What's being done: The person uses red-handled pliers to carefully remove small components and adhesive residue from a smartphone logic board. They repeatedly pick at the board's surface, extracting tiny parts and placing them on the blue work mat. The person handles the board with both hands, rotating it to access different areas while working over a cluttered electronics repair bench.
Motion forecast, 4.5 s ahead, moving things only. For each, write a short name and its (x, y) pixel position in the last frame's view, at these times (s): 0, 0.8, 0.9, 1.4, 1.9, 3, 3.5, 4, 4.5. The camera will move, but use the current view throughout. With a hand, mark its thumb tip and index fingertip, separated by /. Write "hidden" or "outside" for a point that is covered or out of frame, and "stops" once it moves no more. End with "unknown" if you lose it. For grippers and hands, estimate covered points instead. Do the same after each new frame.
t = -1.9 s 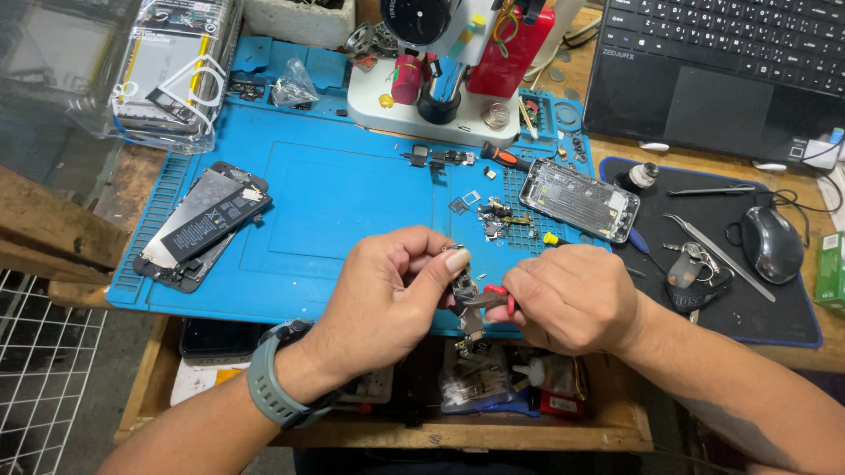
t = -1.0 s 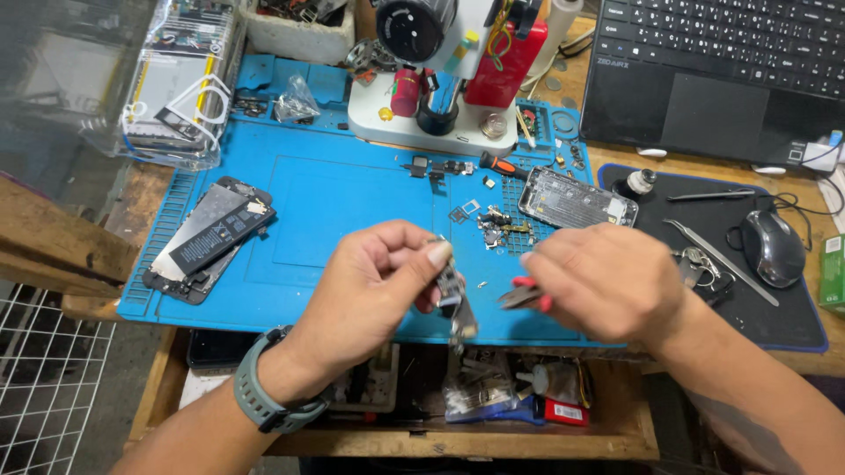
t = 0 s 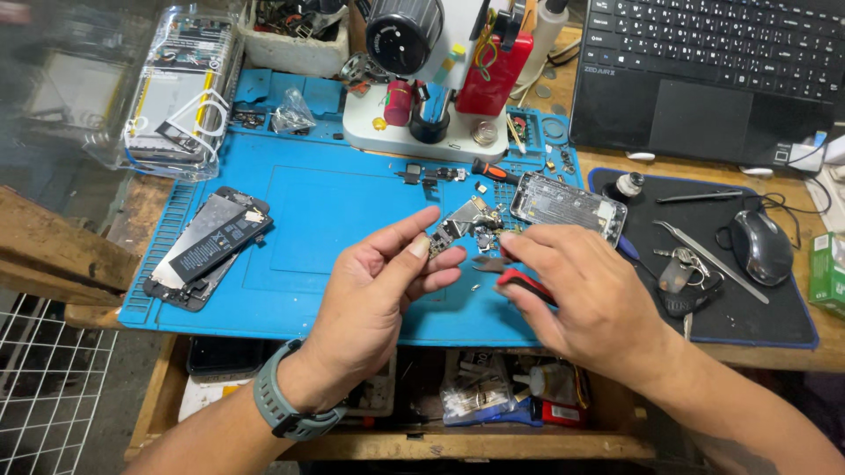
red-handled pliers: (515, 277) (505, 272) (509, 266) (508, 263) (502, 264) (510, 290) (514, 298) (529, 315) (536, 283)
smartphone logic board: (456, 228) (460, 249) (454, 240) (452, 241) (460, 249) (469, 264) (478, 271) (482, 293) (469, 270)
left hand: (421, 243)/(440, 216) (438, 265)/(455, 258) (435, 259)/(452, 251) (449, 265)/(460, 245) (456, 273)/(465, 253) (465, 295)/(486, 272) (465, 300)/(485, 281) (468, 316)/(494, 319) (459, 288)/(478, 289)
right hand: (511, 292)/(513, 239) (494, 277)/(507, 233) (495, 278)/(508, 235) (498, 272)/(510, 231) (496, 273)/(502, 231) (500, 306)/(531, 278) (526, 309)/(548, 290) (535, 289)/(537, 293) (528, 304)/(550, 279)

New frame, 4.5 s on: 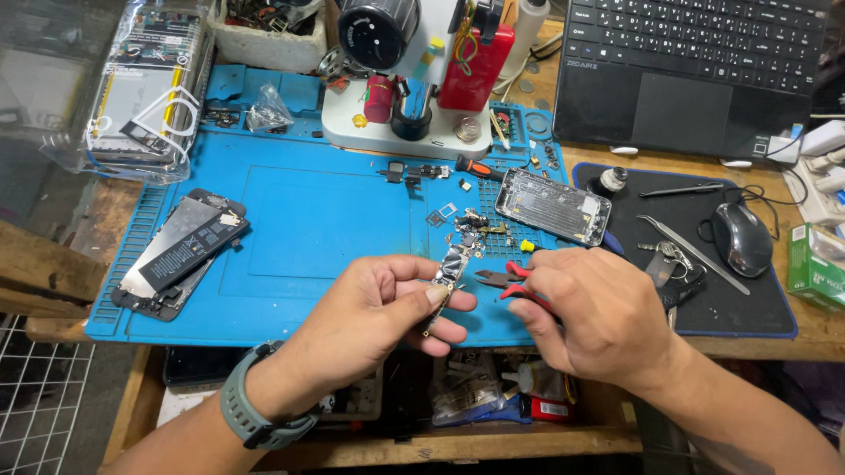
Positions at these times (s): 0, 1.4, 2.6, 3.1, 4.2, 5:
red-handled pliers: (518, 282) (512, 308) (491, 269) (498, 274) (499, 287) (516, 271)
smartphone logic board: (450, 270) (463, 288) (447, 250) (455, 261) (445, 273) (465, 262)
left hand: (440, 289)/(460, 289) (452, 307)/(466, 318) (446, 276)/(460, 273) (450, 287)/(467, 283) (444, 298)/(451, 295) (445, 291)/(455, 286)
right hand: (510, 304)/(532, 279) (527, 285)/(539, 290) (475, 282)/(497, 259) (484, 289)/(511, 270) (515, 295)/(527, 292) (515, 289)/(540, 257)

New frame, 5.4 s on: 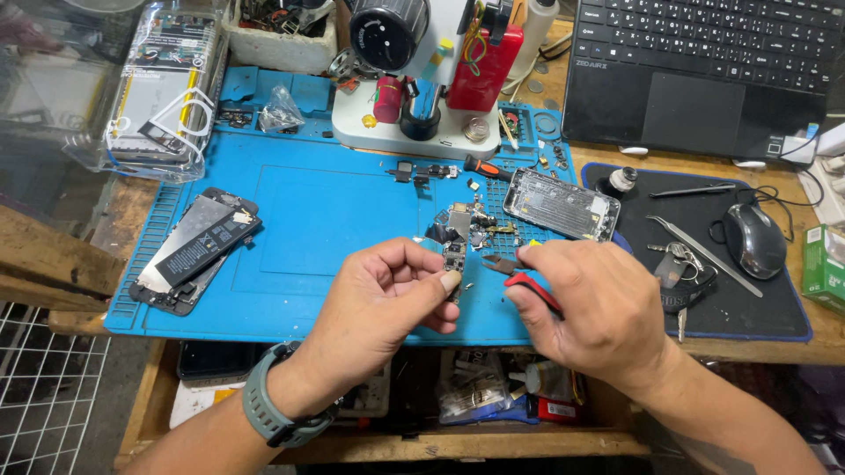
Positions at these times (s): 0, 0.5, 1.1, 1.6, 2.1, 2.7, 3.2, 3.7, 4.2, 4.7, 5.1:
red-handled pliers: (520, 277) (498, 281) (503, 278) (492, 268) (488, 266) (491, 266) (490, 276) (506, 281) (506, 275) (504, 281) (510, 287)
smartphone logic board: (456, 247) (452, 246) (452, 247) (439, 229) (436, 229) (439, 228) (442, 235) (452, 246) (453, 249) (462, 253) (466, 257)
left hand: (448, 277)/(448, 274) (450, 279)/(448, 276) (451, 280)/(449, 278) (440, 266)/(446, 257) (443, 265)/(450, 264) (443, 269)/(451, 265) (444, 271)/(450, 274) (447, 279)/(453, 284) (446, 279)/(455, 283) stops
right hand: (505, 286)/(527, 252) (487, 293)/(504, 259) (485, 294)/(508, 269) (482, 281)/(500, 260) (476, 276)/(495, 256) (473, 281)/(504, 261) (499, 293)/(503, 276) (507, 299)/(520, 272) (488, 296)/(523, 265) (493, 295)/(524, 275) (501, 312)/(533, 277)

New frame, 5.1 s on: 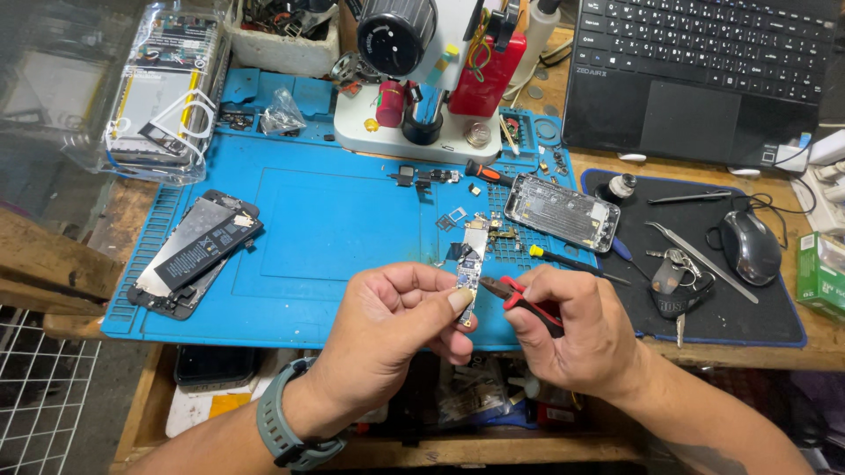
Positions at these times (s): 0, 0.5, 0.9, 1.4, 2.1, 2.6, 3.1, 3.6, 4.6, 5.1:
red-handled pliers: (514, 296) (521, 304) (523, 284) (517, 284) (522, 289) (531, 298) (525, 290) (509, 286) (508, 281) (505, 280)
left hand: (457, 296)/(464, 293) (458, 300)/(466, 296) (457, 295)/(462, 293) (456, 295)/(462, 291) (458, 301)/(465, 298) (459, 303)/(468, 301) (454, 285)/(469, 295) (453, 285)/(469, 294) (458, 286)/(482, 288) (461, 293)/(478, 292)
right hand: (505, 320)/(537, 285) (544, 284)/(530, 289) (505, 306)/(548, 281) (497, 304)/(541, 280) (521, 309)/(549, 283) (553, 294)/(546, 287) (509, 310)/(543, 283) (489, 303)/(528, 285) (494, 293)/(534, 289) (489, 295)/(522, 294)

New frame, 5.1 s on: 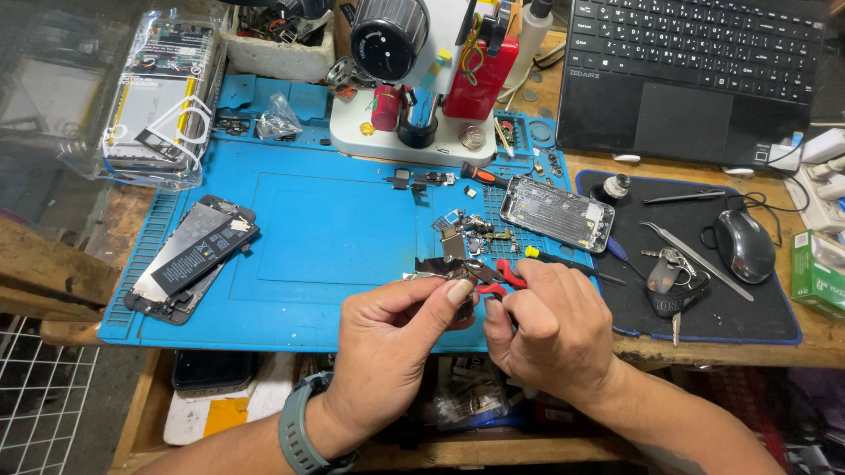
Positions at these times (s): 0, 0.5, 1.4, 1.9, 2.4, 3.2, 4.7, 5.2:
red-handled pliers: (500, 280) (507, 300) (532, 297) (499, 304) (508, 278) (487, 272) (510, 290) (511, 274)
smartphone logic board: (457, 267) (463, 275) (435, 249) (428, 246) (428, 249) (436, 248) (464, 271) (449, 262)
left hand: (457, 293)/(474, 292) (461, 299)/(469, 301) (425, 265)/(439, 267) (419, 263)/(431, 261) (418, 265)/(432, 261) (428, 268)/(444, 271) (453, 294)/(459, 302) (439, 280)/(449, 288)
right hand: (485, 295)/(517, 293) (500, 317)/(532, 299) (532, 313)/(543, 289) (506, 322)/(489, 289) (531, 310)/(473, 280) (479, 278)/(490, 241) (529, 303)/(523, 281) (527, 284)/(529, 273)

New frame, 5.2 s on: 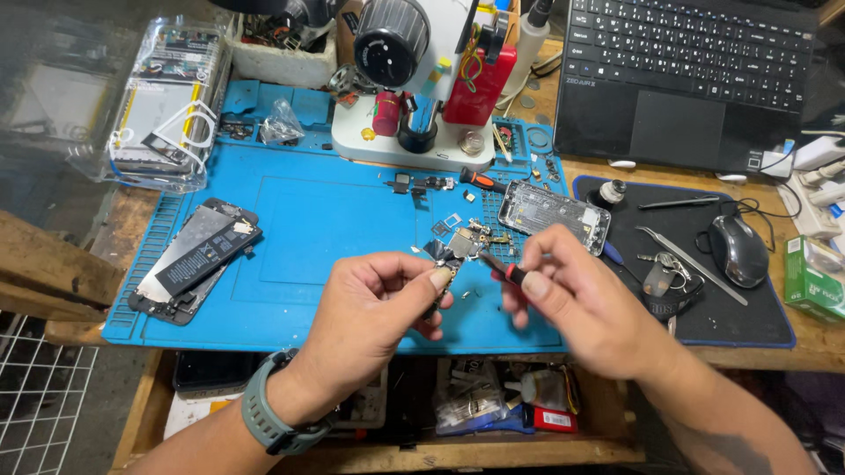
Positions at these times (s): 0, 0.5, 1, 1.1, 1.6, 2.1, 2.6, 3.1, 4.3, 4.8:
red-handled pliers: (511, 273) (501, 267) (498, 270) (498, 271) (504, 283) (512, 305) (513, 309) (508, 282) (493, 286) (487, 286)
smartphone logic board: (450, 260) (446, 255) (450, 257) (453, 257) (456, 263) (465, 282) (462, 284) (451, 267) (444, 277) (438, 286)
left hand: (440, 277)/(450, 285) (435, 267)/(447, 277) (441, 269)/(452, 280) (440, 270)/(454, 278) (444, 277)/(454, 293) (450, 299)/(450, 299) (447, 297)/(446, 300) (437, 281)/(449, 293) (445, 294)/(449, 289) (443, 300)/(446, 295)
right hand: (526, 282)/(529, 273) (487, 289)/(521, 267) (484, 287)/(517, 274) (483, 288)/(516, 278) (493, 302)/(531, 288) (538, 301)/(553, 298) (532, 296)/(529, 295) (496, 304)/(523, 279) (489, 302)/(512, 286) (488, 298)/(506, 286)

